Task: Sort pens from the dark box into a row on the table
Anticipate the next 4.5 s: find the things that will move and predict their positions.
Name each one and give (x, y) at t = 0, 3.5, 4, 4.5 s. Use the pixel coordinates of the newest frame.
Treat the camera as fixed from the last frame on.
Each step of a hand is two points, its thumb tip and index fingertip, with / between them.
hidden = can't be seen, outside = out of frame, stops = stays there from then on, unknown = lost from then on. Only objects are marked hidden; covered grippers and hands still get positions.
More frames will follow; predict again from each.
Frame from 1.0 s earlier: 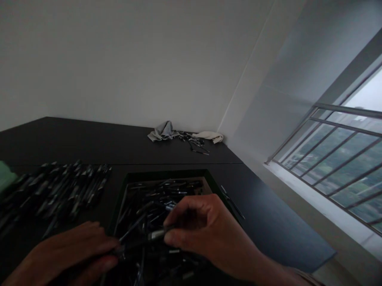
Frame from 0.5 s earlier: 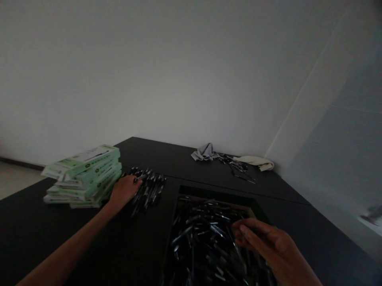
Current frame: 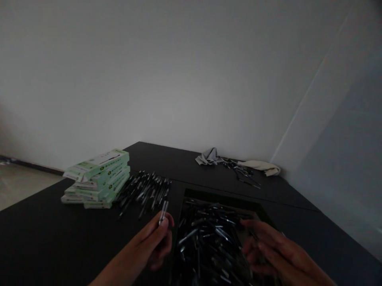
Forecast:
right hand: (253, 241)/(237, 222) (226, 247)/(221, 243) (230, 248)/(225, 248) (237, 275)/(234, 273)

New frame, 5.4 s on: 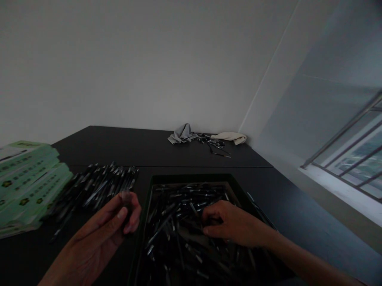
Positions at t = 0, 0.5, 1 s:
left hand: (127, 208)/(135, 205) (178, 217)/(184, 212) (173, 254)/(187, 262)
right hand: (207, 233)/(208, 236) (213, 245)/(208, 247) (219, 246)/(215, 249)

